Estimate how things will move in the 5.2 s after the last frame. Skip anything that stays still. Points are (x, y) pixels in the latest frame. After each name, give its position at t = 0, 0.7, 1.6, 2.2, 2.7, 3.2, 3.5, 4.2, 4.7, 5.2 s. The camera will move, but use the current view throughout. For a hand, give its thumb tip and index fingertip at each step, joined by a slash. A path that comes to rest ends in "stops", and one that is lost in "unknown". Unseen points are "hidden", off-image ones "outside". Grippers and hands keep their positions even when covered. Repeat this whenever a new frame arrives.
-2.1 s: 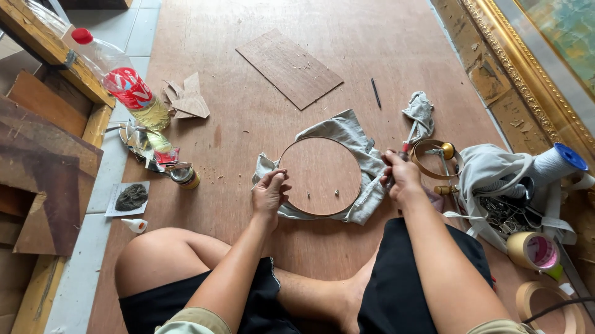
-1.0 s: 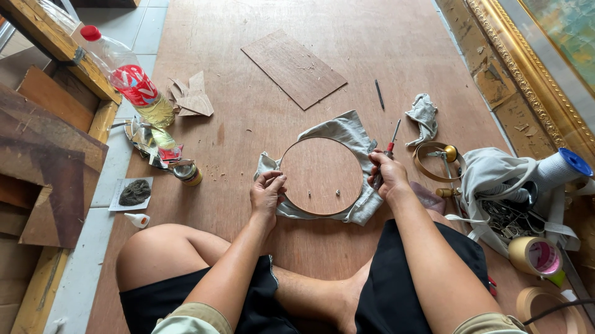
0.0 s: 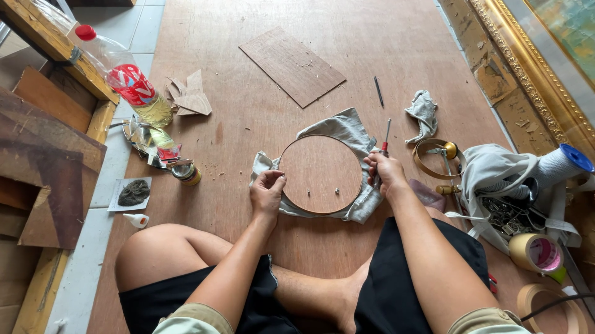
screwdriver with clear and red handle: (384, 148) (373, 160) (367, 153) (371, 159) (309, 181) (301, 183) (301, 182) (357, 158) (363, 150) (367, 148)
left hand: (285, 175)/(281, 171) (276, 169)/(272, 165) (284, 176)/(281, 173) (288, 183)/(288, 181) (287, 185)/(287, 182) (292, 196)/(291, 194) (294, 196)/(293, 195) (283, 177)/(282, 174) stops
right hand: (369, 156)/(372, 152) (366, 174)/(367, 173) (357, 166)/(358, 165) (365, 170)/(365, 167) (307, 198)/(309, 194) (306, 194)/(309, 193) (307, 193)/(309, 191) (352, 174)/(352, 170) (357, 165)/(355, 161) (357, 162)/(356, 158)

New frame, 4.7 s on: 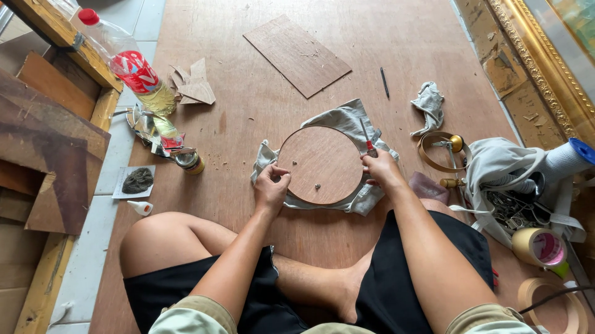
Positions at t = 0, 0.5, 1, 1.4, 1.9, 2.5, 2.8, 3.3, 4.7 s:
screwdriver with clear and red handle: (369, 147) (373, 144) (388, 135) (389, 139) (384, 142) (367, 147) (367, 148) (369, 145) (359, 155)
right hand: (362, 162)/(360, 157) (363, 159)/(361, 154) (372, 143)/(370, 141) (370, 146)/(372, 142) (368, 150)/(368, 145) (359, 163)/(357, 158) (360, 161)/(359, 161) (362, 160)/(360, 156) (342, 184)/(358, 167)

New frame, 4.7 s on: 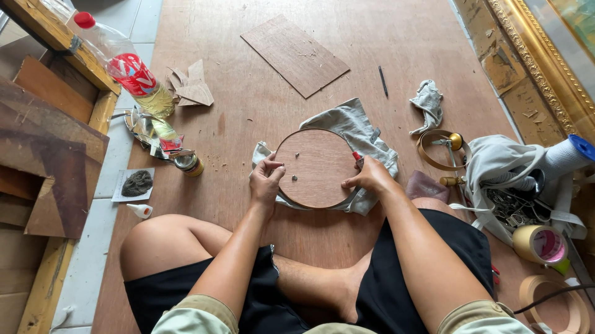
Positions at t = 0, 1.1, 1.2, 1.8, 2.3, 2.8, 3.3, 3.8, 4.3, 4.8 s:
screwdriver with clear and red handle: (357, 157) (358, 153) (356, 153) (365, 158) stops
right hand: (340, 186)/(356, 169) (336, 177)/(358, 164) (338, 179)/(360, 165) (365, 161)/(377, 152) (297, 177)/(294, 174) (295, 179)/(293, 177) (297, 177)/(299, 173) (296, 172)/(304, 172) (294, 172)/(300, 178) (294, 166)/(296, 178)

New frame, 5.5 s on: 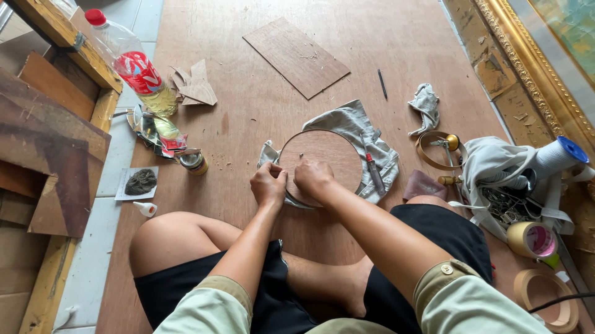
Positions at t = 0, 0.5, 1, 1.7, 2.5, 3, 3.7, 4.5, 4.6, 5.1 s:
screwdriver with clear and red handle: (369, 159) (369, 159) (369, 159) (369, 159) (370, 154) (388, 130) (377, 149) (386, 148) (384, 153) (386, 148)
small metal fitting: hidden hidden (302, 177) hidden hidden (312, 167) stops
left hand: (284, 173)/(281, 170) (285, 172)/(282, 170) (286, 172)/(284, 169) (290, 172)/(287, 165) (304, 170)/(303, 167) (295, 166)/(293, 163) (288, 163)/(286, 161) stops
right hand: (299, 173)/(303, 174) (299, 170)/(305, 175) (306, 164)/(309, 179) (306, 172)/(306, 169) (371, 155)/(375, 150) (391, 152)/(385, 120) (379, 138)/(373, 146) (392, 138)/(383, 146) (385, 139)/(382, 148) (393, 137)/(383, 145)

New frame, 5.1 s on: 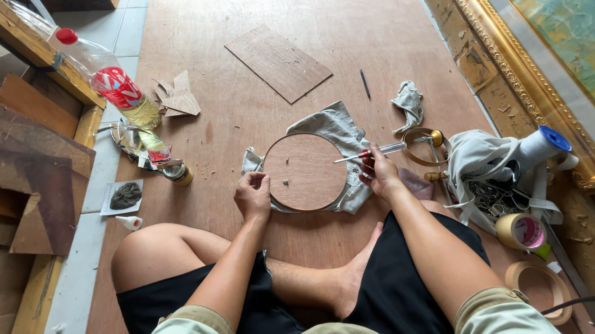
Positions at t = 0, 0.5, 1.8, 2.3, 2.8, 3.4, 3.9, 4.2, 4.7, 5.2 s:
screwdriver with clear and red handle: (365, 154) (357, 153) (379, 175) stops
small metal screw: (286, 161) (286, 161) (286, 161) (286, 161) (286, 161) (313, 162) (319, 178) (311, 179) stops
small metal fitting: (285, 182) (285, 182) (285, 182) (285, 182) (285, 182) (289, 181) (309, 183) (307, 181) hidden hidden
left hand: (267, 177)/(264, 175) (262, 173)/(258, 171) (257, 173)/(253, 173) (262, 178)/(257, 178) (268, 167)/(267, 165) (295, 181)/(290, 177) (312, 185)/(308, 180) stops
right hand: (372, 142)/(364, 151) (367, 140)/(355, 148) (339, 169)/(342, 164) (331, 171)/(344, 161) (321, 161)/(325, 153) (312, 157)/(311, 159) (323, 179)/(317, 174) (314, 182)/(313, 177) (310, 184)/(309, 179) (316, 181)/(316, 179)

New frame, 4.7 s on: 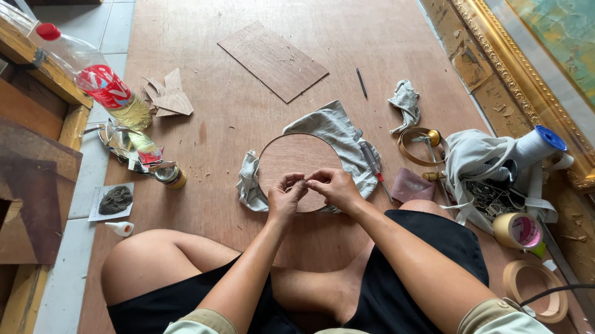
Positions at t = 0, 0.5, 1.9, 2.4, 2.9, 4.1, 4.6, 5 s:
screwdriver with clear and red handle: (378, 174) (378, 174) (378, 174) (378, 174) (378, 174) (335, 164) (331, 164) (330, 165)
small metal screw: (307, 181) (309, 179) (309, 175) (309, 175) (301, 172) (320, 183) stops
left hand: (305, 179)/(303, 174) (308, 181)/(306, 177) (307, 179)/(306, 173) (309, 179)/(309, 173) (300, 173)/(300, 168) (315, 184)/(316, 182) stops
right hand: (308, 184)/(307, 178) (313, 180)/(313, 178) (311, 175)/(309, 174) (310, 173)/(315, 181) (339, 174)/(338, 164) (344, 146)/(353, 120) (333, 150)/(341, 126) (330, 154)/(335, 128)

